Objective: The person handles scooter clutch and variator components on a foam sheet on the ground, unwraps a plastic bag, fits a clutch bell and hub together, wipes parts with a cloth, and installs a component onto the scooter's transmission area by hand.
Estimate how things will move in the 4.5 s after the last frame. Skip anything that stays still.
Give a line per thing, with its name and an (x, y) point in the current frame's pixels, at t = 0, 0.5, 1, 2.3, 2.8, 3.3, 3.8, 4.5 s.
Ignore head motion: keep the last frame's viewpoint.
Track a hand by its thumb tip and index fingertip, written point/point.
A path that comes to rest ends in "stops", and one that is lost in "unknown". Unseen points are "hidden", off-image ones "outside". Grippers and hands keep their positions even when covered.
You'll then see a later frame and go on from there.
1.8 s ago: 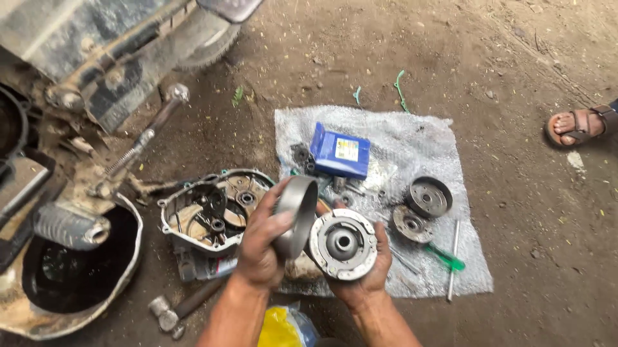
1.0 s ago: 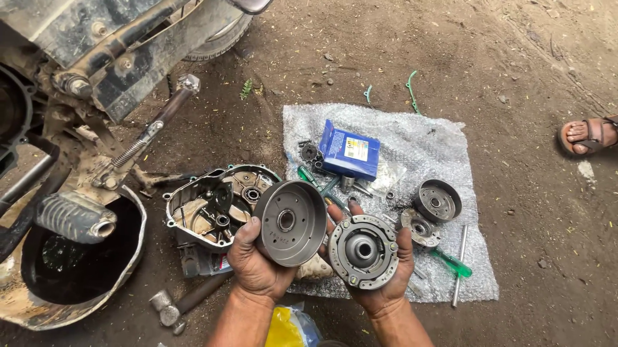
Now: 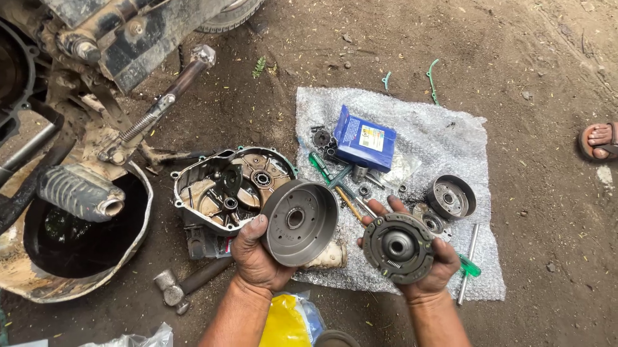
gray metal clutch bell drum: (298, 223) (267, 209) (260, 210) (283, 234) (281, 231) (282, 230) (273, 222) (277, 230)
round centrifugal clutch shoe hub: (398, 248) (400, 232) (375, 254) hidden hidden hidden (372, 252) (367, 251)
left hand: (261, 218)/(300, 187) (232, 208)/(262, 184) (217, 208)/(252, 185) (247, 225)/(287, 208) (244, 223)/(285, 207) (244, 223)/(284, 207) (229, 215)/(270, 196) (230, 217)/(277, 202)
right hand: (440, 240)/(392, 199) (377, 237)/(406, 205) (369, 247)/(363, 208) (283, 252)/(279, 219) (284, 246)/(281, 225) (286, 249)/(278, 223) (372, 291)/(369, 233) (348, 272)/(369, 220)

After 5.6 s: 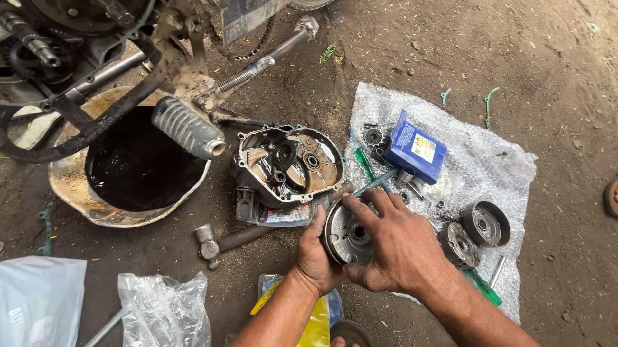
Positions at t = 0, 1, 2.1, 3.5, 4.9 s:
gray metal clutch bell drum: (350, 232) (351, 240) (338, 248) (350, 233) (422, 225)
round centrifugal clutch shoe hub: (357, 232) (352, 238) (338, 246) (352, 233) (430, 226)
left hand: (315, 203)/(356, 196) (313, 214)/(361, 213) (289, 225)/(348, 214) (345, 218)/(335, 203) unknown
right hand: (359, 275)/(348, 192) (348, 300)/(364, 203) (372, 253)/(380, 248) (376, 215)/(358, 207) (467, 219)/(422, 195)

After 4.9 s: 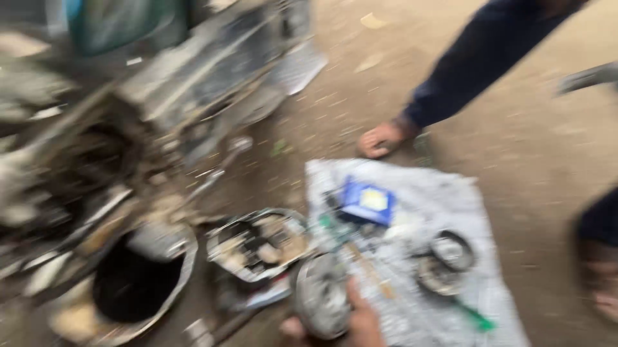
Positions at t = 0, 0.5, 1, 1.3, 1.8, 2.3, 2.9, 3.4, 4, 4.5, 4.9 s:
gray metal clutch bell drum: (317, 296) (270, 325) (268, 316) (275, 325) (327, 318) (358, 298) (313, 293) (277, 307) (250, 331) outside outside
round centrifugal clutch shoe hub: (323, 294) (275, 325) (264, 319) (272, 328) (334, 319) (368, 316) (361, 326) (366, 330) (355, 331) (342, 339) (342, 339)
right hand: (352, 276)/(309, 269) (309, 304)/(283, 298) (297, 335)/(289, 324) (295, 307)/(296, 294) (343, 309)/(344, 283) outside/(348, 334) (400, 315)/(356, 282) (379, 329)/(365, 297) (369, 318)/(369, 302) outside outside

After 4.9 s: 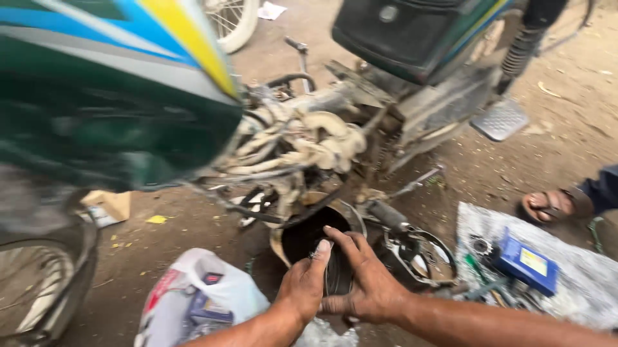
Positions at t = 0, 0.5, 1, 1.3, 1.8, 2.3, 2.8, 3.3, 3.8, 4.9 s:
gray metal clutch bell drum: (337, 273) (341, 174) (338, 165) (333, 213) (305, 255) (322, 317) outside outside outside outside
olive green cloth rag: hidden hidden hidden hidden hidden outside outside outside outside (490, 324)
small metal sleeve bushing: hidden hidden hidden hidden hidden hidden hidden (481, 328) (458, 307) hidden
left hand: (322, 244)/(332, 271) (316, 258)/(310, 267) (327, 286)/(316, 285) (322, 278)/(301, 238) (298, 272)/(287, 251) (311, 311)/(313, 294) outside/(321, 337) outside outside (433, 324)/(435, 319)
right hand: (321, 315)/(327, 227) (322, 180)/(364, 161) (314, 169)/(359, 150) (325, 211)/(355, 195) (308, 255)/(337, 241) (471, 299)/(480, 299) (469, 300)/(476, 296) (497, 346)/(498, 340) (467, 319)/(453, 305) (449, 326)/(448, 308)

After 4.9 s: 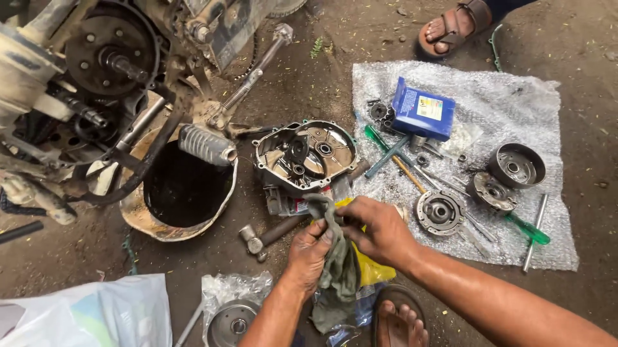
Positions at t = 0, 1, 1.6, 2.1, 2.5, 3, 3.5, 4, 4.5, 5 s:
olive green cloth rag: (335, 265) (341, 229) (327, 238) (327, 210) (335, 233) (322, 235) (301, 240) (287, 252) (285, 270) (298, 250)
small metal sleeve bushing: hidden hidden hidden (312, 196) (318, 195) (327, 195) (326, 194) (327, 194) (328, 194) (353, 189)
left hand: (334, 230)/(338, 222) (309, 206)/(321, 200) (318, 206)/(324, 207) (293, 191)/(307, 189) (320, 203)/(323, 196) (311, 203)/(316, 193) (303, 206)/(305, 204) (309, 206)/(316, 204) (305, 204)/(315, 201) (322, 212)/(332, 203)
right hand: (346, 231)/(339, 214) (348, 206)/(348, 199) (334, 212)/(331, 204) (353, 198)/(348, 187) (340, 203)/(336, 198) (331, 209)/(335, 202) (333, 209)/(323, 186) (334, 217)/(326, 194) (333, 206)/(332, 195) (356, 206)/(348, 186)

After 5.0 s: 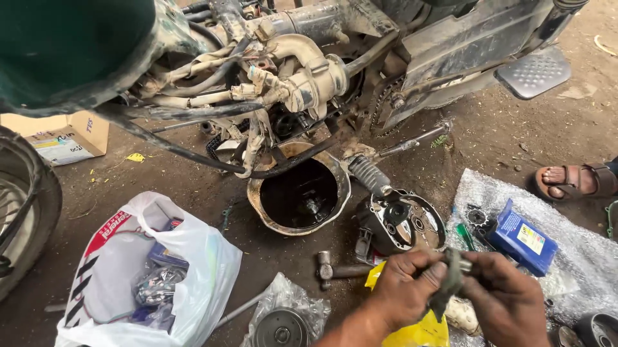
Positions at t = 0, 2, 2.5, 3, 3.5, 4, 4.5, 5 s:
gray metal clutch bell drum: (282, 332) (282, 332) (282, 332) (282, 332) (282, 332) (278, 327) (275, 313) (317, 223)
olive green cloth rag: (447, 281) hidden hidden hidden outside outside hidden hidden
small metal sleeve bushing: (464, 264) (324, 114) (319, 117) hidden hidden hidden hidden hidden
right hand: (461, 279)/(459, 260) (311, 112)/(323, 108) (306, 111)/(315, 104) (300, 112)/(305, 105) (309, 246)/(305, 230) outside/(248, 327) outside/(255, 286) (320, 246)/(315, 192)

